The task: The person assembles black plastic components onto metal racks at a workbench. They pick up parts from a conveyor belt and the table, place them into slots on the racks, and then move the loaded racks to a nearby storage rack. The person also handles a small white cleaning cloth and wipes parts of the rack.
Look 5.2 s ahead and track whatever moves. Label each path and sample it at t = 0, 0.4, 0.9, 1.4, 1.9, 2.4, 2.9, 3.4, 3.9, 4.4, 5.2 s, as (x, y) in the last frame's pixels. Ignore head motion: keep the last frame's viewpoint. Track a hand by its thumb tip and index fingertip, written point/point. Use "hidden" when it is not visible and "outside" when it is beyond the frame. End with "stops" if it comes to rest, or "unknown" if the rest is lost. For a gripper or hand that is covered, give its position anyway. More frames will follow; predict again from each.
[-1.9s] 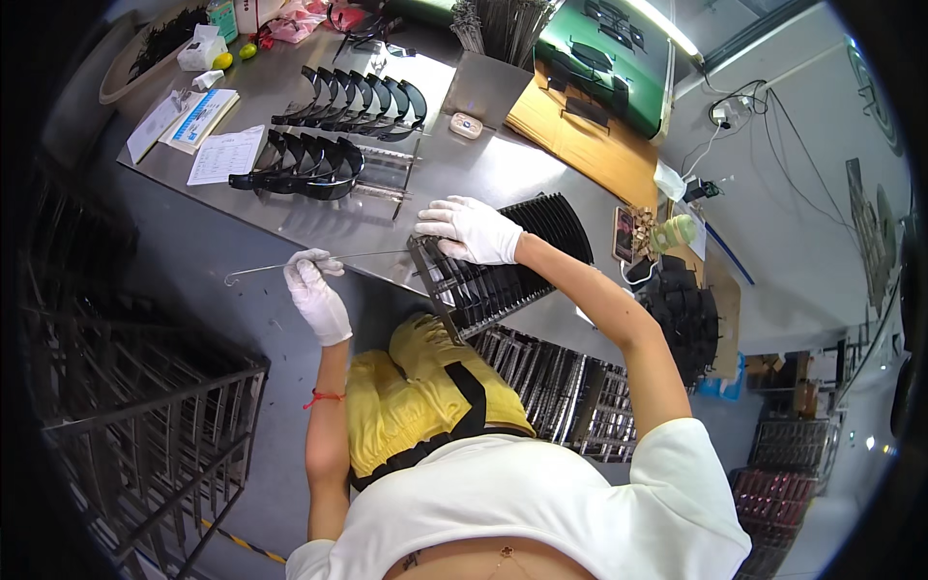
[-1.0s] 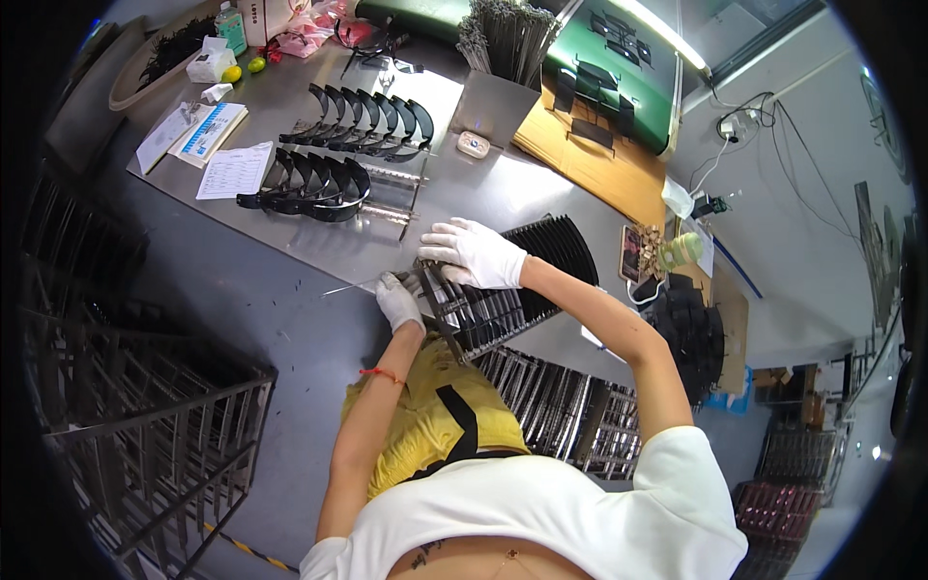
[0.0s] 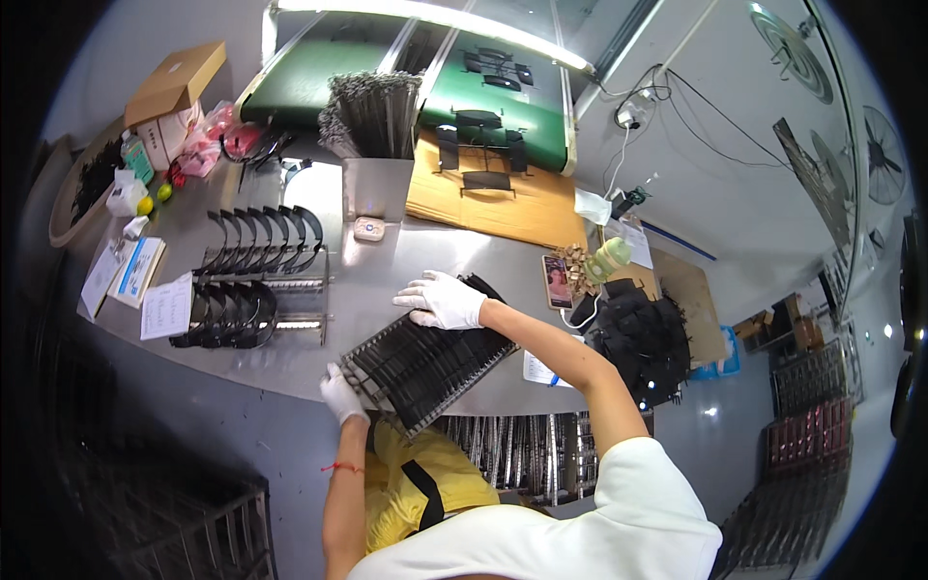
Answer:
metal rack densely filled with black lenses: (428, 358) (426, 364) (422, 363) (424, 363) (424, 364) (426, 351) (430, 355) (422, 308) (416, 306) (420, 291) (446, 279)
small brown tag clip: hidden hidden hidden hidden hidden hidden (589, 302) (528, 337) (452, 311) (458, 294) (436, 319)
left hand: (329, 363)/(342, 368) (330, 371)/(336, 370) (317, 369)/(327, 372) (328, 352)/(328, 358) (341, 363)/(331, 357) (457, 448)/(467, 445) (463, 408)/(468, 387) (419, 320)/(426, 319) (435, 304)/(435, 324) (456, 297)/(440, 320) (426, 295)/(412, 294)
right hand: (415, 315)/(400, 299) (430, 297)/(417, 289) (434, 289)/(425, 287) (437, 290)/(431, 290) (444, 288)/(440, 291) (579, 292)/(585, 292) (593, 297)/(590, 299) (523, 349)/(520, 319) (458, 328)/(462, 308) (468, 320)/(476, 286) (665, 230)/(576, 203)

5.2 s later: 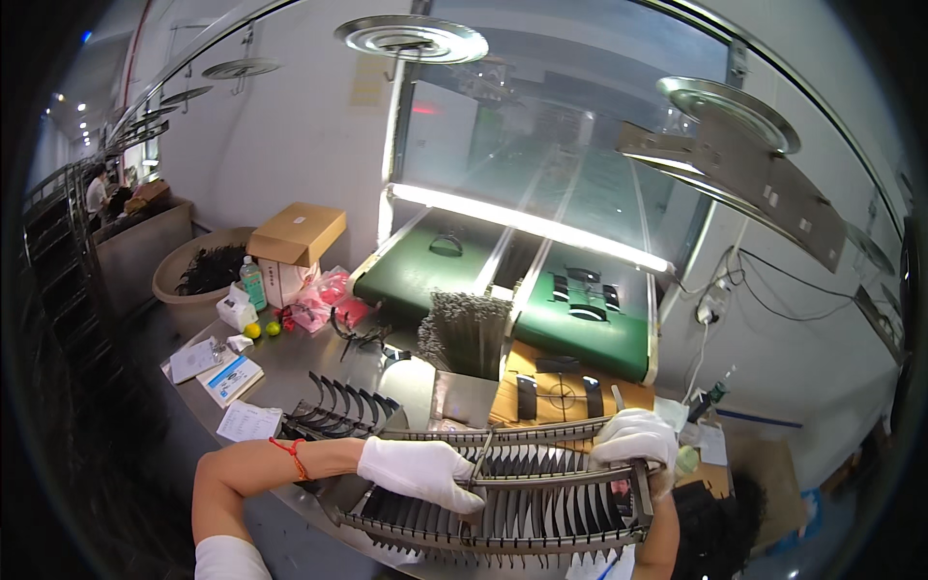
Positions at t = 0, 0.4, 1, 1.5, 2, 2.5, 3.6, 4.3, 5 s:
metal rack densely filled with black lenses: (493, 496) (379, 355) (446, 126) (473, 117) (440, 132) (377, 226) stops
small brown tag clip: (468, 531) (314, 303) hidden hidden hidden hidden hidden hidden hidden
black plastic ring hanger: hidden hidden (300, 321) (300, 321) (300, 321) (340, 344) (285, 405) (261, 410) (261, 418)
curved black visor lens: hidden hidden hidden hidden hidden hidden (378, 505) (356, 500) (354, 491)
curved black visor lens: hidden hidden hidden hidden hidden hidden (296, 378) (293, 391) (380, 500)
left hand: (467, 511)/(459, 505) (261, 247)/(277, 234) (43, 320)/(59, 298) (158, 383)/(194, 360) (229, 403)/(244, 401) (208, 407)/(214, 406) (287, 405)/(294, 413) (250, 411)/(266, 423) (268, 428)/(276, 427)
right hand: (657, 483)/(595, 457) (478, 242)/(454, 284) outside (413, 14)/(453, 26) (367, 7)/outside (349, 343)/(354, 364) (385, 490)/(391, 498) (366, 479)/(377, 491) (389, 488)/(401, 494)

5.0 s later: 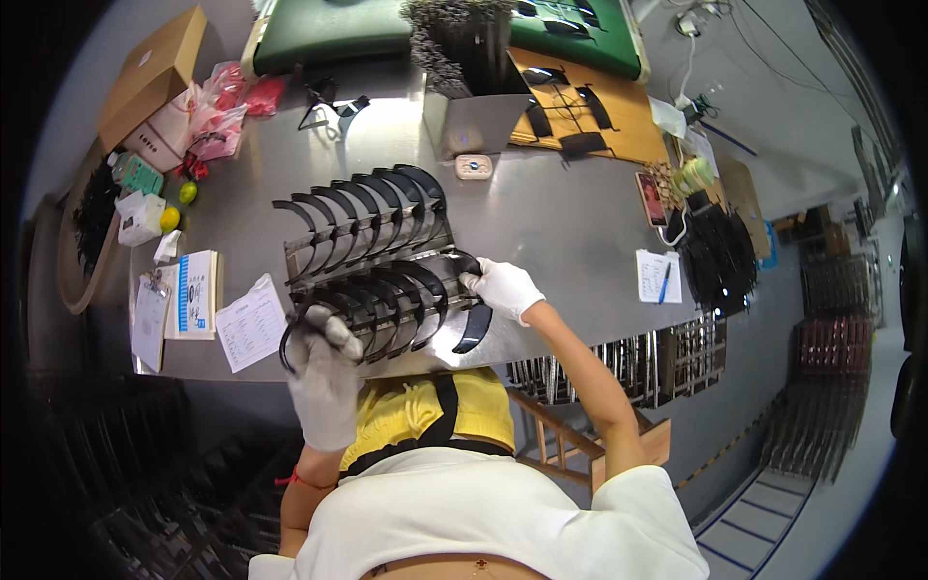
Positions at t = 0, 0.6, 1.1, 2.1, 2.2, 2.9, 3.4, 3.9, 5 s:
metal rack with two rows of curved visors: (374, 265) (374, 265) (374, 265) (356, 277) (350, 278) (352, 276) (352, 275) (360, 276) (369, 275)
thin hooked metal rod: hidden hidden (401, 45) (203, 369) (208, 373) (273, 343) (292, 347) (300, 339) (304, 338)
black plastic ring hanger: (302, 336) (183, 142) hidden hidden hidden hidden hidden hidden hidden
curved black visor lens: (476, 302) (446, 296) (446, 287) (446, 287) (446, 287) (446, 287) (446, 287) (446, 287) hidden
left hand: (316, 335)/(324, 323) (216, 140)/(207, 128) (406, 44)/(398, 46) (204, 371)/(213, 363) (204, 372)/(213, 364) (240, 343)/(249, 342) (269, 346)/(280, 343) (279, 339)/(288, 338) (276, 338)/(291, 340)
right hand: (465, 276)/(473, 273) (447, 255)/(465, 269) (537, 324)/(530, 339) (333, 328)/(318, 316) (329, 336)/(309, 320) (342, 329)/(323, 314) (340, 332)/(320, 319) (339, 328)/(317, 312) (375, 313)/(348, 295)

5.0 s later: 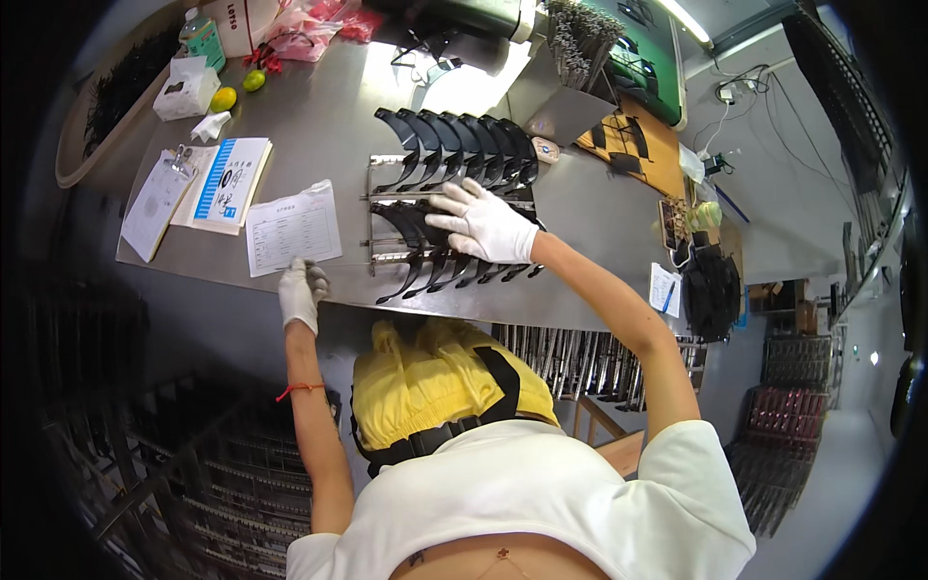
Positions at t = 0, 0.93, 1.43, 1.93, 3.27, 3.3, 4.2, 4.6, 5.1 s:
metal rack with two rows of curved visors: (452, 207) (450, 214) (441, 215) (417, 231) (118, 332) (120, 333) (133, 431) hidden hidden
slotted metal rack frame: hidden hidden hidden hidden hidden hidden hidden (123, 464) (63, 353)
left hand: (310, 254)/(325, 262) (367, 274)/(349, 265) (367, 290)/(354, 298) (403, 259)/(420, 250) (102, 323)/(109, 332) (102, 327)/(109, 336) (120, 456)/(125, 466) (125, 478)/(129, 485) (59, 324)/(56, 323)
right hand: (453, 243)/(429, 219) (500, 231)/(490, 200) (529, 271)/(520, 259) (492, 318)/(520, 316) (373, 307)/(354, 300) (368, 305)/(348, 299) (351, 301)/(339, 295) (346, 308)/(336, 301) (347, 298)/(337, 295)

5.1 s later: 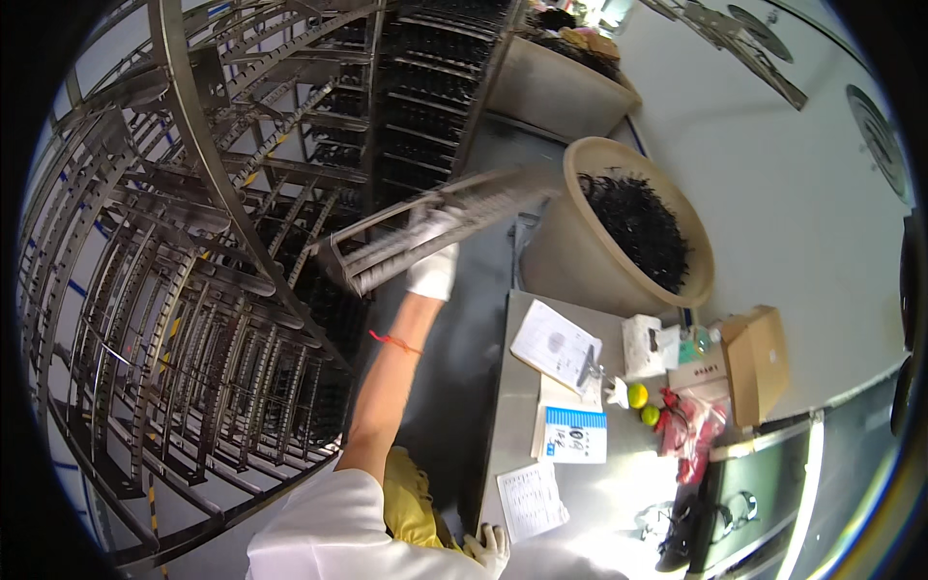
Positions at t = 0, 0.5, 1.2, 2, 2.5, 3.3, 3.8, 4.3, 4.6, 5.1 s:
slotted metal rack frame: (428, 232) (637, 514) outside outside stops
black plastic ring hanger: (740, 509) (740, 509) (740, 509) (706, 555) outside (600, 542) (620, 579) outside outside outside
curved black visor lens: hidden hidden hidden hidden outside (581, 572) (562, 572) (560, 562) outside outside
curved black visor lens: hidden hidden (723, 530) (725, 532) (650, 538) (624, 532) (646, 575) outside outside outside
left hand: (456, 221)/(457, 212) (636, 519)/(617, 533) outside outside (613, 566)/(598, 578) (585, 533)/(576, 534) (605, 569)/(599, 567) (615, 578)/outside outside outside
right hand: (468, 545)/(470, 537) outside (692, 545)/(692, 548) (717, 549)/(712, 545) outside (599, 563)/(598, 562) (596, 559)/(594, 558) (595, 553)/(592, 553) outside (588, 574)/(585, 575)

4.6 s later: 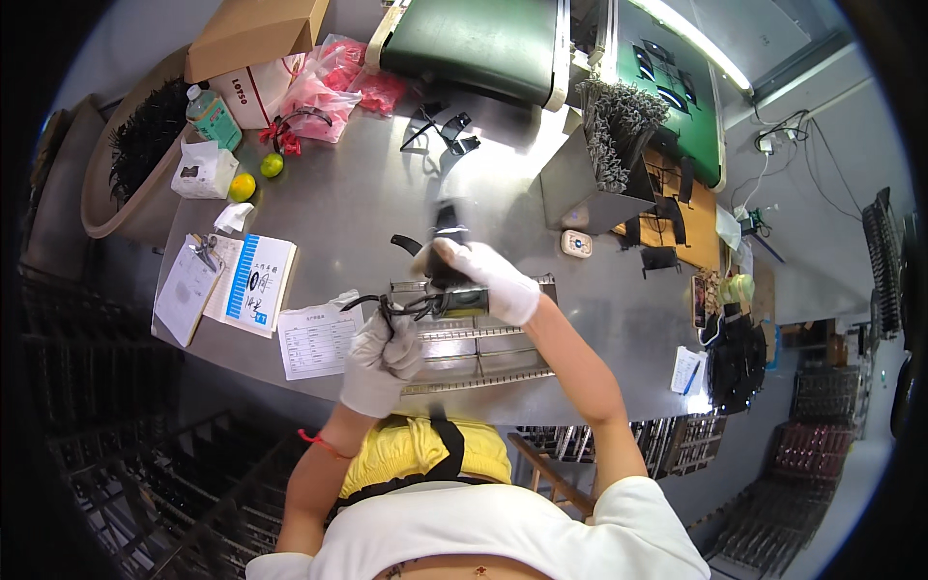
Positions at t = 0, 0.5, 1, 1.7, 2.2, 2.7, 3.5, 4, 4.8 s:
black plastic ring hanger: (394, 307) (316, 309) (245, 356) (355, 282) (427, 314) (327, 334) (344, 352) (421, 337) (64, 163)
curved black visor lens: (451, 261) (460, 288) (456, 280) (449, 273) stops
black plastic ring hanger: (428, 128) (428, 128) (428, 128) (401, 236) (448, 274) (327, 280) (386, 311) (423, 304) (68, 126)
curved black visor lens: (460, 135) (460, 135) (460, 135) (459, 197) (523, 314) (471, 274) (462, 256) (468, 271) (468, 271)
curved black visor lens: (429, 110) (429, 110) (429, 110) (337, 186) (407, 217) (348, 221) (439, 255) (533, 272) (484, 277)
left hand: (374, 310)/(392, 325) (355, 317)/(344, 308) (274, 349)/(269, 327) (353, 269)/(354, 251) (431, 293)/(443, 294) (337, 308)/(356, 318) (362, 351)/(372, 376) (419, 338)/(427, 354) (84, 168)/(61, 178)
right hand: (439, 239)/(425, 260) (449, 263)/(460, 260) (450, 256)/(452, 250) (454, 198)/(448, 214) (523, 296)/(517, 282) (475, 265)/(476, 272) (468, 258)/(476, 270) (525, 248)/(526, 245) (512, 252)/(517, 258)

